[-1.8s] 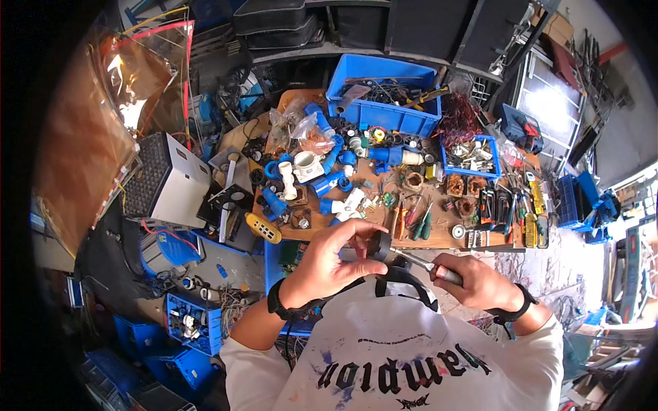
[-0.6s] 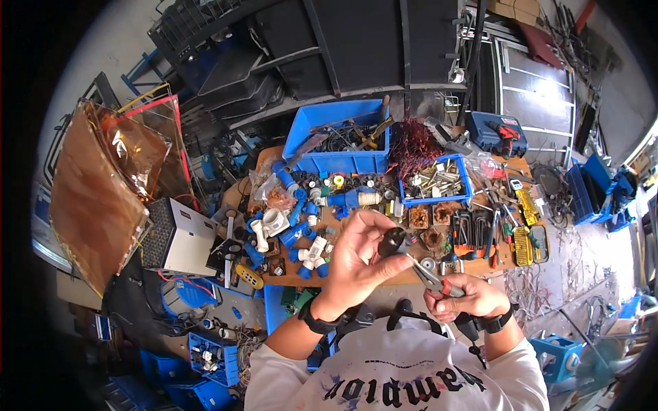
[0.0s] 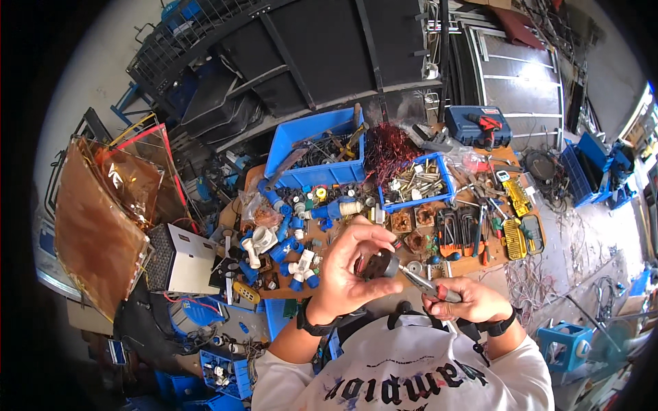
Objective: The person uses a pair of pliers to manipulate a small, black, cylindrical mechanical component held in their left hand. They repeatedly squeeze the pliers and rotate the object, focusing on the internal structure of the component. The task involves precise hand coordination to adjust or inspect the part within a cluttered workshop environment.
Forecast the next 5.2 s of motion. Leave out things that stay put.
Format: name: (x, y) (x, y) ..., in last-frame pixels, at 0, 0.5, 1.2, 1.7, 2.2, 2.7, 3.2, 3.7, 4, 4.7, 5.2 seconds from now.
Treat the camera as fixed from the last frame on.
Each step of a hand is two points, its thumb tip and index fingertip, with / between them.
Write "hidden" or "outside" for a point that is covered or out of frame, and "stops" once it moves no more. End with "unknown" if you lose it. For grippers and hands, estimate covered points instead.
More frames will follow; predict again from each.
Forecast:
small black cylindrical component: (381, 266) (395, 262) (384, 264) (372, 260) (375, 279) (379, 290) (385, 277) (379, 276) (379, 292) hidden hidden
needle-nose pliers with gray and red handles: (431, 289) (436, 290) (434, 293) (426, 286) (430, 294) (429, 299) (434, 299) (434, 296) (438, 298) (432, 294) (446, 295)
left hand: (398, 290)/(389, 234) (409, 288)/(396, 229) (394, 286)/(380, 227) (390, 279)/(378, 236) (384, 302)/(386, 259) (387, 306)/(397, 273) (396, 303)/(394, 267) (389, 287)/(379, 265) (391, 303)/(392, 278) (395, 278)/(382, 273) (393, 285)/(400, 273)
right hand: (431, 311)/(432, 308) (435, 315)/(439, 314) (432, 316)/(439, 314) (428, 312)/(433, 307) (433, 317)/(435, 313) (435, 320)/(434, 313) (439, 323)/(439, 314) (441, 318)/(440, 310) (446, 316)/(447, 307) (444, 310)/(440, 298) (454, 311)/(452, 297)

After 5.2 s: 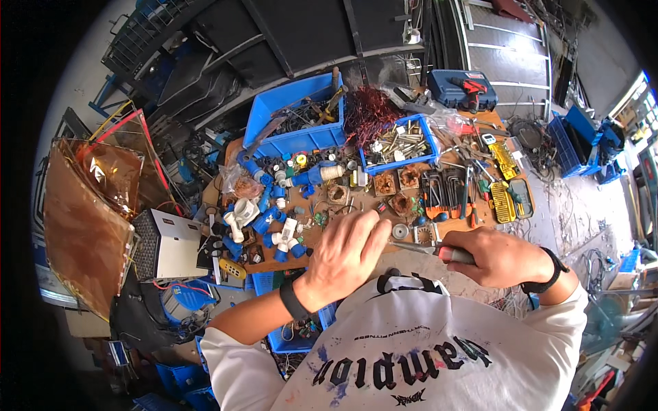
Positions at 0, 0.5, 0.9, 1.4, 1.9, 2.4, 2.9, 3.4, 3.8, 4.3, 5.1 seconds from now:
small black cylindrical component: hidden (358, 274) (349, 275) (337, 275) (336, 267) (335, 257) (333, 257) (336, 277) (330, 273) (332, 279) (304, 257)
needle-nose pliers with gray and red handles: (436, 251) (428, 267) (427, 247) (411, 272) (417, 257) (419, 244) (415, 252) (417, 258) (417, 261) (422, 272) (383, 267)
left hand: (378, 241)/(384, 225) (383, 300)/(356, 293) (368, 259)/(360, 242) (354, 310)/(356, 289) (353, 268)/(344, 251) (355, 271)/(340, 227) (331, 240)/(345, 241) (335, 263)/(347, 283) (350, 287)/(335, 252) (355, 295)/(337, 256) (317, 274)/(308, 247)
right hand: (446, 268)/(443, 253) (445, 274)/(449, 255) (450, 254)/(448, 238) (442, 270)/(433, 250) (440, 266)/(438, 246) (448, 249)/(440, 235) (440, 256)/(434, 239) (450, 258)/(437, 243) (442, 268)/(437, 252) (444, 277)/(438, 259) (404, 280)/(395, 260)

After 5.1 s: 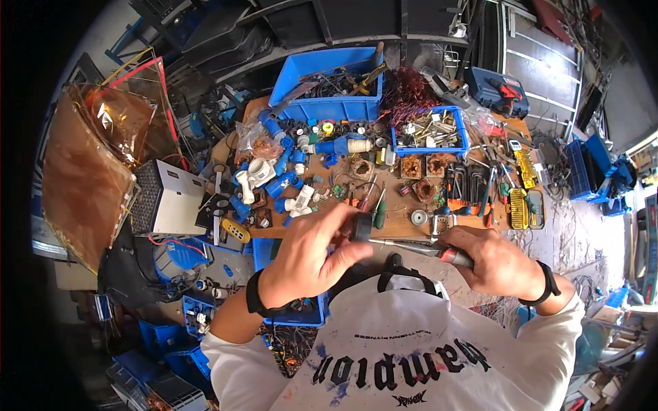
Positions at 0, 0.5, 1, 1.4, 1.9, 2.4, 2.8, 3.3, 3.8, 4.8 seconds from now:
small black cylindrical component: (361, 228) (260, 193) (227, 170) (243, 161) (233, 190) (230, 202) (228, 204) (216, 213) (223, 215) (242, 199)
needle-nose pliers with gray and red handles: (432, 250) (340, 225) (308, 209) (318, 200) (317, 226) (311, 244) (310, 247) (311, 249) (314, 246) (314, 241)
left hand: (376, 249)/(365, 218) (272, 221)/(277, 159) (226, 188)/(239, 150) (251, 181)/(248, 140) (229, 212)/(244, 163) (240, 230)/(229, 184) (232, 232)/(235, 182) (218, 237)/(226, 196) (225, 249)/(232, 196) (247, 209)/(249, 185)
right hand: (451, 266)/(445, 245) (342, 251)/(343, 248) (304, 235)/(305, 231) (311, 221)/(314, 214) (306, 245)/(309, 240) (299, 258)/(301, 252) (300, 269)/(303, 261) (304, 270)/(305, 263) (305, 264)/(308, 258) (312, 260)/(314, 251)

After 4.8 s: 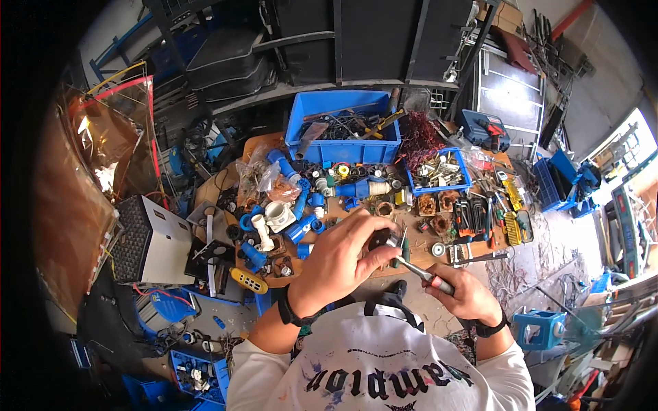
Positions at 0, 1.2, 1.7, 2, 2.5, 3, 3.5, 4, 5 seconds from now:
small black cylindrical component: (383, 242) (386, 272) (381, 271) (387, 281) (420, 263) (461, 232) (480, 208) (487, 219) (488, 224)
needle-nose pliers with gray and red handles: (427, 276) (432, 287) (432, 293) (435, 291) (465, 274) (492, 248) (499, 223) (495, 229) (492, 232)
left hand: (396, 252)/(391, 228) (384, 288)/(405, 256) (389, 294)/(400, 260) (390, 280)/(381, 277) (430, 282)/(428, 249) (477, 229)/(456, 238) (491, 212)/(473, 197) (498, 227)/(481, 206) (499, 230)/(481, 214)
right hand: (428, 293)/(428, 285) (437, 303)/(436, 296) (438, 310)/(434, 298) (440, 303)/(439, 292) (474, 283)/(471, 273) (502, 256)/(501, 239) (506, 245)/(500, 230) (501, 249)/(496, 225) (495, 245)/(498, 232)

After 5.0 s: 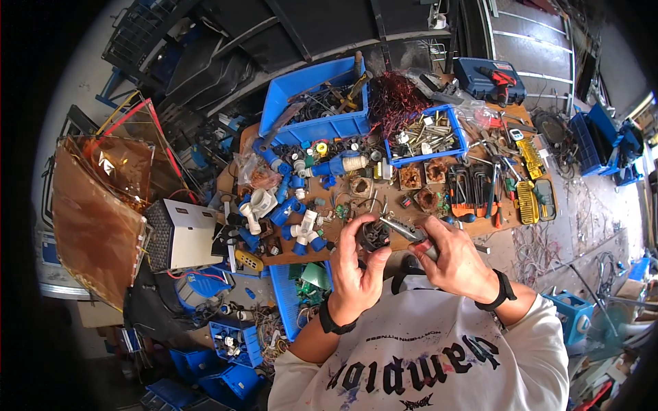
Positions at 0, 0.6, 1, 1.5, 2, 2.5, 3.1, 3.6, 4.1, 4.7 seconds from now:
small black cylindrical component: (373, 235) (371, 232) (386, 240) (373, 235) (387, 249) (384, 234) (386, 233) (385, 240) (373, 234) (388, 251)
needle-nose pliers with gray and red handles: (414, 236) (421, 236) (425, 235) (425, 234) (426, 236) (432, 228) (429, 234) (430, 228) (433, 232) (434, 238)
left hand: (386, 246)/(370, 218) (387, 246)/(349, 212) (374, 245)/(378, 216) (335, 219)/(387, 219) (354, 226)/(402, 223) (362, 233)/(390, 214) (386, 251)/(384, 208) (401, 254)/(369, 212) (383, 255)/(369, 208) (376, 262)/(383, 223)
right hand: (418, 254)/(423, 237) (436, 253)/(431, 233) (438, 247)/(436, 228) (440, 245)/(437, 225) (443, 250)/(436, 228) (444, 241)/(438, 216) (444, 245)/(435, 223) (444, 239)/(436, 217) (445, 241)/(441, 218) (448, 246)/(441, 224)

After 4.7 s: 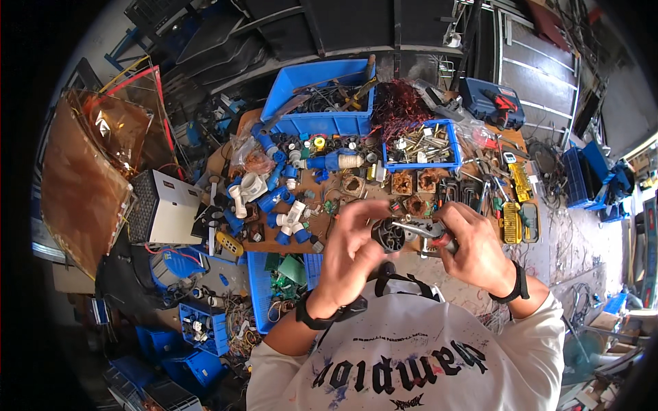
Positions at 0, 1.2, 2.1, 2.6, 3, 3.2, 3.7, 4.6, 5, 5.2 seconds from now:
small black cylindrical component: (389, 235) (387, 246) (385, 234) (350, 249) (287, 241) (260, 250) (254, 236) (234, 240) (223, 240) (223, 243)
needle-nose pliers with gray and red handles: (429, 233) (430, 237) (428, 238) (392, 243) (333, 243) (301, 256) (284, 247) (266, 250) (264, 244) (263, 244)
left hand: (379, 243)/(385, 210) (367, 212)/(402, 265) (404, 253)/(371, 210) (324, 236)/(361, 242) (287, 246)/(289, 231) (249, 233)/(272, 242) (247, 239)/(259, 227) (230, 222)/(244, 252) (213, 230)/(236, 242) (220, 221)/(230, 256)
right hand: (441, 243)/(438, 220) (447, 242)/(440, 223) (442, 253)/(437, 232) (407, 257)/(403, 239) (344, 258)/(338, 241) (308, 266)/(304, 251) (285, 257)/(286, 246) (272, 262)/(268, 247) (270, 254)/(265, 240) (271, 253)/(264, 238)

